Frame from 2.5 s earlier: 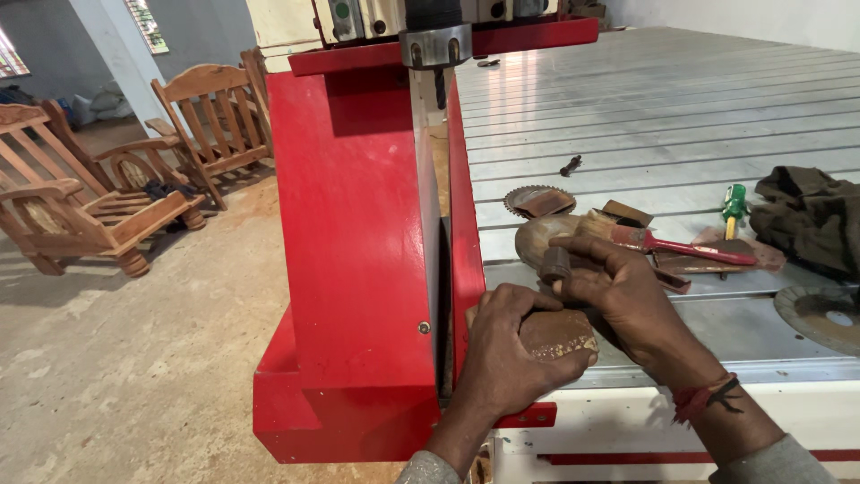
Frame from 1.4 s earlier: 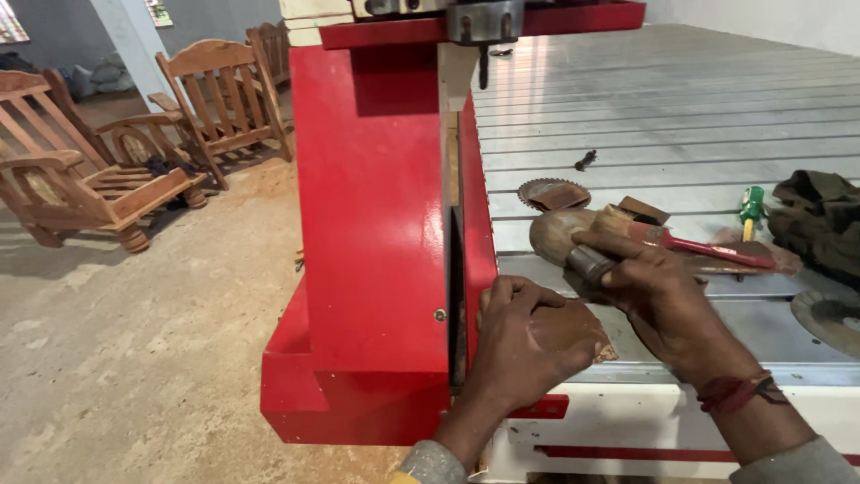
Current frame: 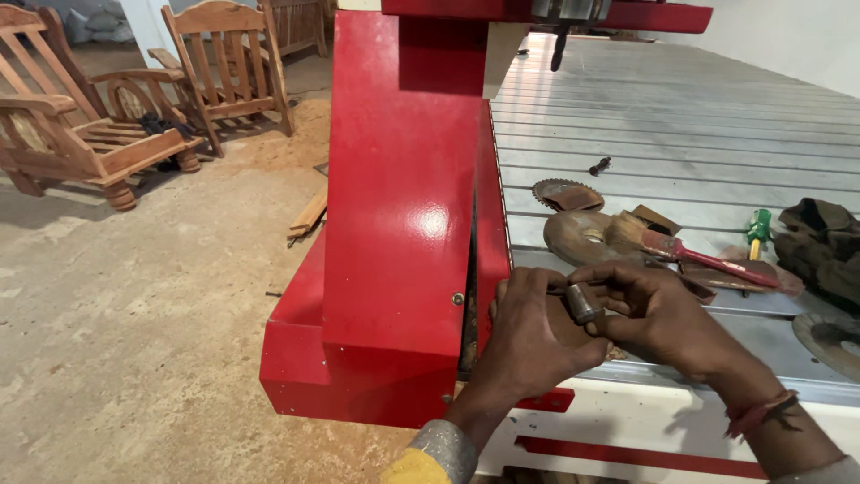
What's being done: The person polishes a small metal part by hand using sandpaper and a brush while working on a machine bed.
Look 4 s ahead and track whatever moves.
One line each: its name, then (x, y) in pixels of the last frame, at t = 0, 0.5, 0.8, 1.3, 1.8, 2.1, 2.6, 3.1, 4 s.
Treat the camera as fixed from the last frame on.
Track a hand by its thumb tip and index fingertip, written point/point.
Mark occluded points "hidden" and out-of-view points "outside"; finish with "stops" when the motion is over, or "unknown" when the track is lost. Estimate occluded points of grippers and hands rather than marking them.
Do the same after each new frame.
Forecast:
small cylindrical metal collet: (582, 302) (588, 300) (584, 297) (601, 299) (592, 309) (594, 308) (594, 313) (599, 308) (578, 312)
right hand: (593, 328)/(574, 283) (613, 318)/(569, 276) (589, 312)/(567, 276) (596, 318)/(591, 289) (601, 299)/(639, 320) (618, 333)/(583, 291) (612, 346)/(579, 292) (618, 329)/(585, 289) (591, 329)/(571, 292)

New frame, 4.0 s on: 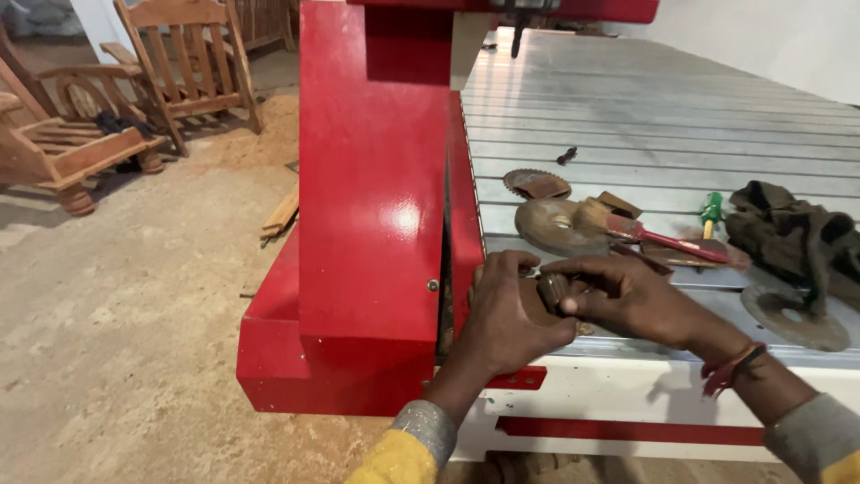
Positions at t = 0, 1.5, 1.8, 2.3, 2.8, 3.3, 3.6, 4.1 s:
small cylindrical metal collet: (554, 292) (573, 291) (573, 297) (573, 307) (577, 302) (559, 275) (570, 290) (559, 273)
left hand: (574, 325)/(531, 260) (555, 331)/(526, 282) (554, 337)/(528, 284) (560, 333)/(516, 250) (564, 334)/(521, 255) (559, 330)/(539, 294) stops
right hand: (565, 307)/(547, 274) (577, 305)/(571, 271) (573, 315)/(575, 279) (590, 329)/(574, 288) (592, 327)/(578, 282) (565, 296)/(569, 284) (580, 304)/(576, 280) (570, 288)/(565, 275)

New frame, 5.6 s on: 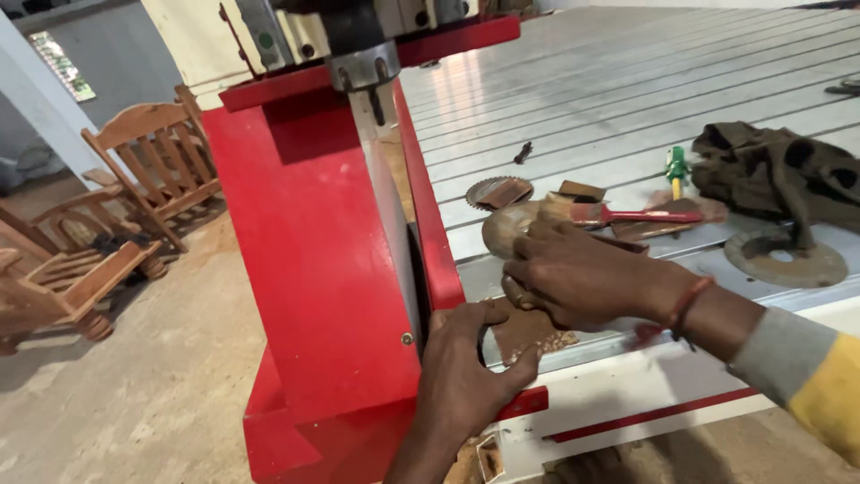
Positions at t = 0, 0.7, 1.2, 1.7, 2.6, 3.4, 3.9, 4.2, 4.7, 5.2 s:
small cylindrical metal collet: (516, 289) (538, 316) (523, 296) (541, 312) (535, 313) (533, 301) (512, 287) (528, 297) (512, 294) (539, 320)
left hand: (534, 355)/(500, 312) (532, 355)/(496, 314) (539, 353)/(503, 309) (533, 352)/(502, 302) (528, 351)/(494, 306) (537, 355)/(489, 295) (538, 358)/(483, 291) (533, 357)/(478, 289) stops
right hand: (540, 298)/(517, 280) (550, 322)/(552, 312) (543, 310)/(535, 298) (556, 325)/(545, 310) (547, 327)/(522, 300) (540, 311)/(537, 296) (526, 299)/(514, 284) (535, 309)/(534, 295) (521, 308)/(515, 289) (550, 330)/(533, 295)

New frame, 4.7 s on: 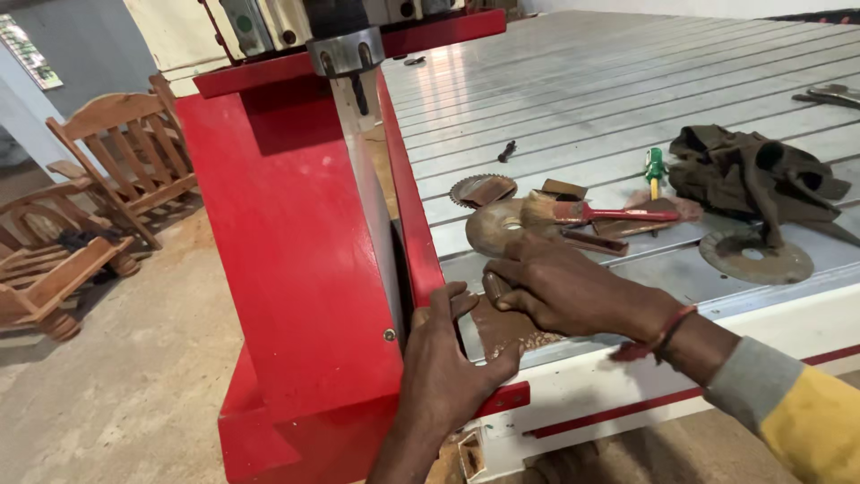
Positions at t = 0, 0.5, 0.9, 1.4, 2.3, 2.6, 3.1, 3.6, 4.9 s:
small cylindrical metal collet: (499, 288) (525, 313) (529, 315) (534, 310) (501, 291) (525, 304) (495, 295) (506, 304) (537, 318)
right hand: (507, 301)/(501, 283) (536, 323)/(519, 288) (549, 323)/(528, 306) (562, 316)/(533, 304) (522, 299)/(497, 285) (538, 310)/(518, 297) (520, 306)/(495, 289) (524, 311)/(511, 297) (551, 331)/(513, 295)

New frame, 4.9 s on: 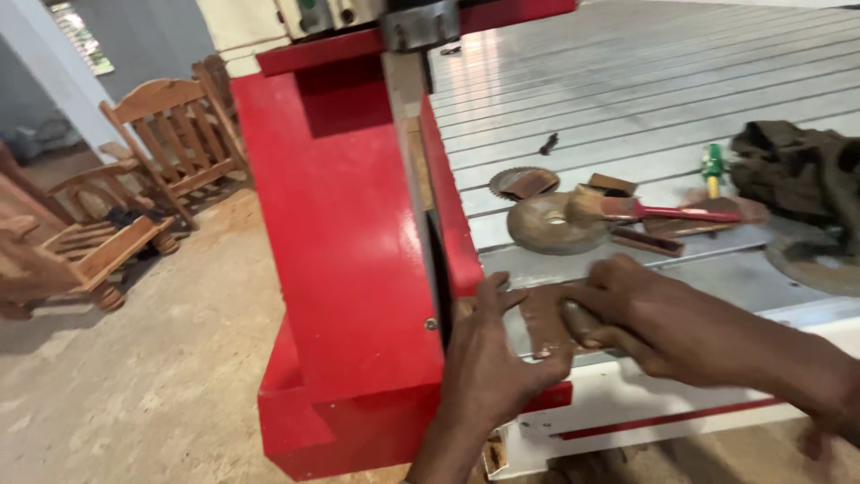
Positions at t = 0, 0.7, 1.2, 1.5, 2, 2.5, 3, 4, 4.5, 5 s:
small cylindrical metal collet: (580, 321) (553, 299) (587, 327) (555, 300) (590, 322) (576, 303) (548, 286) (573, 314) (564, 295) (553, 281)
right hand: (596, 336)/(555, 297) (565, 312)/(550, 282) (595, 352)/(570, 298) (561, 315)/(563, 299) (597, 328)/(578, 288) (597, 326)/(572, 285) (565, 302)/(554, 285) (594, 324)/(562, 295) (584, 320)/(571, 299) (558, 300)/(541, 265)

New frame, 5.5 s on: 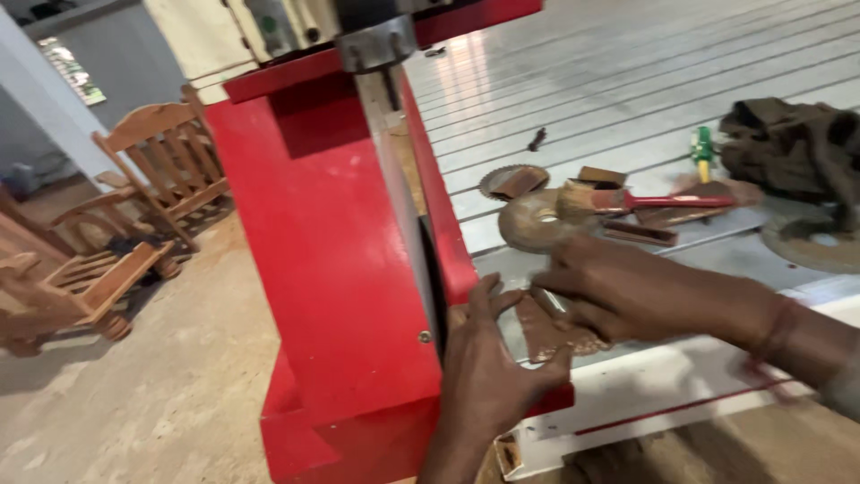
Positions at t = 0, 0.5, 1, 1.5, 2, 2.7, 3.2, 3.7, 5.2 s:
small cylindrical metal collet: (550, 302) (534, 288) (548, 306) (562, 318) (532, 289) (576, 318) (548, 293) (533, 290) (560, 296)
right hand: (563, 325)/(533, 294) (553, 302)/(526, 280) (557, 312)/(536, 293) (567, 327)/(520, 299) (542, 300)/(526, 287) (581, 323)/(539, 290) (561, 312)/(532, 279) (543, 306)/(523, 271) (563, 306)/(547, 275)

